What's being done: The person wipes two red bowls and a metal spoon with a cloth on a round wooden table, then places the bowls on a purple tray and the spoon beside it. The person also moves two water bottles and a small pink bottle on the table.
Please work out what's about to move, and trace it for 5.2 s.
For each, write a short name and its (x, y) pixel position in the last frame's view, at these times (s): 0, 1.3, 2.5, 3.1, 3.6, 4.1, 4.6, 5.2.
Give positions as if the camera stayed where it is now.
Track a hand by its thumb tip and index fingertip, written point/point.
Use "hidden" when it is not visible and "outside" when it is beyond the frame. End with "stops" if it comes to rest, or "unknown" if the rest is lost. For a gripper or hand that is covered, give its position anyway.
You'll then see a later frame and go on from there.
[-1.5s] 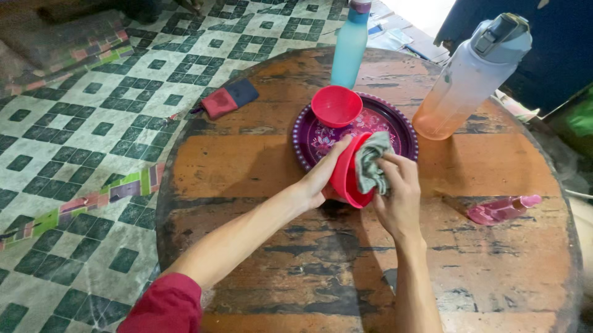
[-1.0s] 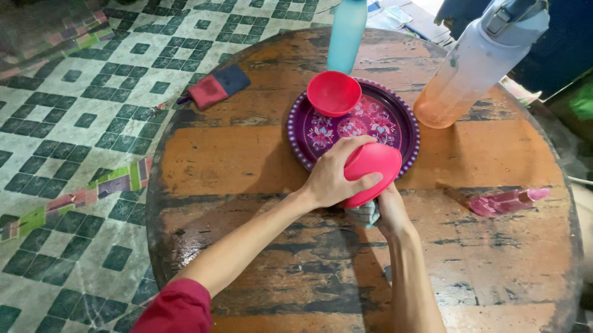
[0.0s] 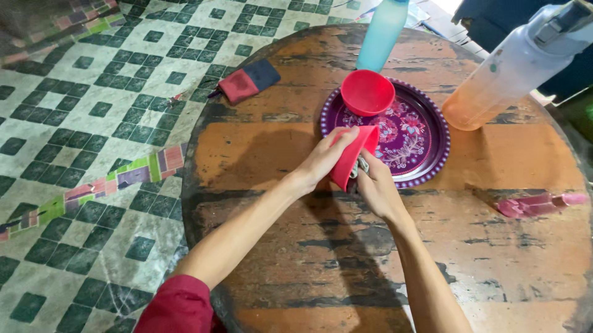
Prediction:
red plastic bowl: (354, 154) (315, 148) (346, 139) (438, 192) (466, 225) (470, 219) (439, 179) (421, 117)
green checked cloth: (359, 167) (322, 118) (366, 139) (479, 219) (498, 268) (501, 263) (508, 265) (508, 265)
left hand: (353, 129)/(361, 132) (305, 120)/(303, 106) (323, 106)/(346, 119) (434, 158)/(443, 163) (476, 190)/(478, 193) (478, 183)/(482, 188) (429, 150)/(432, 148) (391, 97)/(394, 79)
right hand: (356, 169)/(346, 155) (317, 131)/(320, 114) (368, 139)/(365, 133) (513, 223)/(506, 210) (542, 278)/(545, 268) (536, 260)/(564, 246) (468, 191)/(487, 176) (442, 119)/(456, 109)

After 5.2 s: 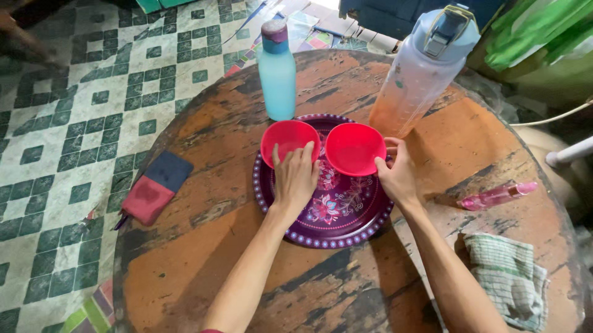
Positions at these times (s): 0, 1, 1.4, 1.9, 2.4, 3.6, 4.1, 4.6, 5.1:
left hand: (317, 160)/(311, 141) (320, 158)/(318, 149) (324, 162)/(316, 144) (365, 189)/(361, 163) (463, 225)/(465, 199) outside outside outside outside
right hand: (377, 157)/(385, 141) (346, 171)/(367, 133) (352, 172)/(374, 137) (408, 203)/(430, 172) (506, 259)/(540, 231) outside outside outside outside

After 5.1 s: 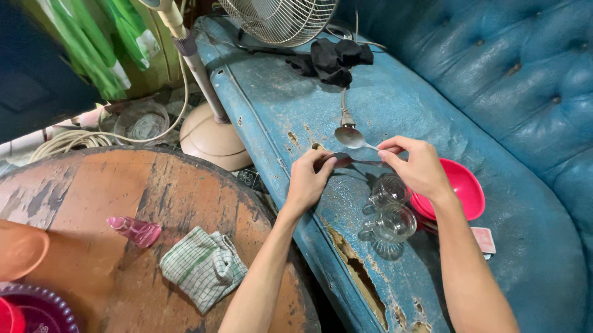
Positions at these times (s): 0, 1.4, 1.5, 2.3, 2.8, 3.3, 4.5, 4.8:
metal spoon: (367, 145) (224, 252) (212, 250) (152, 308) (162, 299) (136, 288) (206, 248) (205, 246)
metal spoon: (358, 162) (196, 265) (185, 268) outside outside stops
small pink spray bottle: (136, 230) (136, 230) (136, 230) (136, 230) (136, 230) (136, 230) (255, 244) (257, 240)
left hand: (333, 160)/(331, 156) (191, 258)/(190, 247) (182, 265)/(180, 252) outside/(81, 329) (136, 319)/(136, 308) (134, 287)/(140, 288) (203, 264)/(206, 243) (201, 265)/(204, 245)
right hand: (382, 154)/(380, 148) (224, 250)/(224, 243) (215, 259)/(214, 251) (161, 319)/(161, 305) (172, 314)/(170, 303) (154, 269)/(158, 244) (230, 220)/(236, 249) (232, 217)/(238, 243)

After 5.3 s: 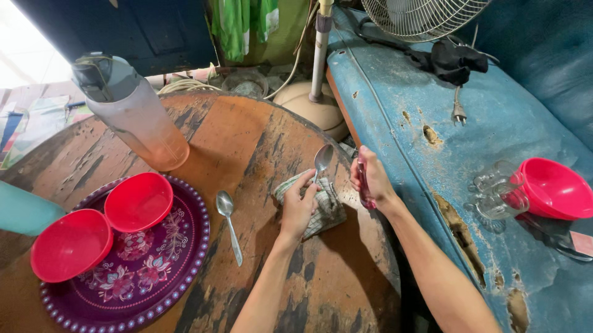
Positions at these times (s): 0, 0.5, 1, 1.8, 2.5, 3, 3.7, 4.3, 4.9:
green checked cloth: (313, 203) (313, 203) (313, 203) (313, 203) (313, 203) (313, 203) (313, 203) (306, 213) (308, 207)
metal spoon: (318, 173) (310, 174) (295, 166) (286, 152) (263, 149) (270, 148) (279, 154) (281, 184) (295, 179)
small pink spray bottle: (365, 182) (361, 191) (324, 199) (307, 186) (292, 176) (300, 155) (303, 150) stops
left hand: (315, 186)/(315, 170) (309, 186)/(310, 171) (300, 183)/(293, 166) (277, 196)/(281, 198) (253, 182)/(259, 182) (261, 178)/(268, 180) (268, 182)/(274, 185) (272, 221)/(278, 223) (284, 221)/(287, 226)
right hand: (364, 148)/(356, 174) (361, 159)/(352, 184) (309, 194)/(310, 201) (286, 179)/(289, 186) (282, 155)/(291, 183) (292, 144)/(294, 151) (310, 159)/(321, 148) (303, 202)/(305, 196) (291, 185)/(297, 185)

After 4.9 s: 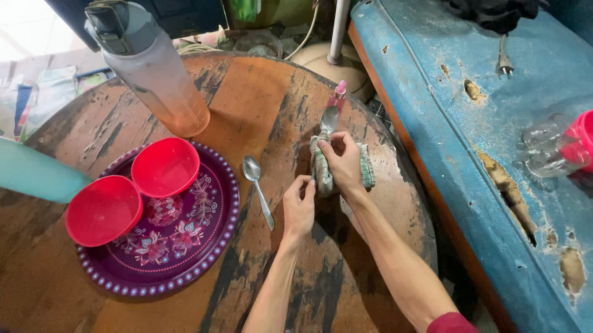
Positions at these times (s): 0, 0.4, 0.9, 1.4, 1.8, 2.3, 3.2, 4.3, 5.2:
green checked cloth: (337, 166) (324, 170) (329, 168) (329, 161) (328, 168) (332, 171) (327, 170) (333, 170) (321, 186)
metal spoon: (324, 137) (326, 135) (328, 139) (330, 133) (327, 142) (337, 144) (330, 146) (325, 178) (301, 204)
left hand: (314, 180)/(317, 185) (311, 180)/(316, 181) (310, 183)/(315, 182) (318, 184)/(320, 186) (318, 184)/(320, 187) (319, 192)/(322, 185) (319, 192)/(322, 192) (324, 204)/(317, 210) (295, 220)/(286, 225)
right hand: (320, 143)/(326, 143) (317, 159)/(333, 153) (314, 176)/(330, 164) (325, 154)/(343, 148) (329, 173)/(339, 159) (315, 173)/(316, 169) (325, 183)/(318, 177) (332, 160)/(332, 157) (321, 183)/(322, 178)

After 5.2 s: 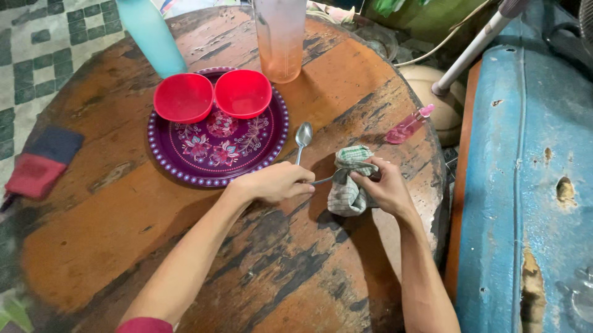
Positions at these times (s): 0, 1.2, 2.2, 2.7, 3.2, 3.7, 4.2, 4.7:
green checked cloth: (351, 180) (368, 173) (374, 186) (377, 188) (376, 185) (372, 188) (367, 190) (374, 184)
metal spoon: (325, 180) (331, 165) (328, 167) (338, 174) (331, 170) (327, 171) (347, 179) (332, 174)
left hand: (312, 190)/(303, 191) (324, 165)/(324, 162) (318, 164)/(313, 160) (326, 168)/(324, 169) (312, 168)/(316, 166) (314, 180)/(317, 184) (343, 187)/(344, 184) (322, 185)/(326, 191)
right hand: (353, 176)/(356, 173) (348, 185)/(348, 166) (345, 181)/(351, 177) (341, 180)/(347, 175) (345, 176)/(355, 177) (377, 155)/(370, 153) (365, 161)/(368, 142) (379, 151)/(380, 132)

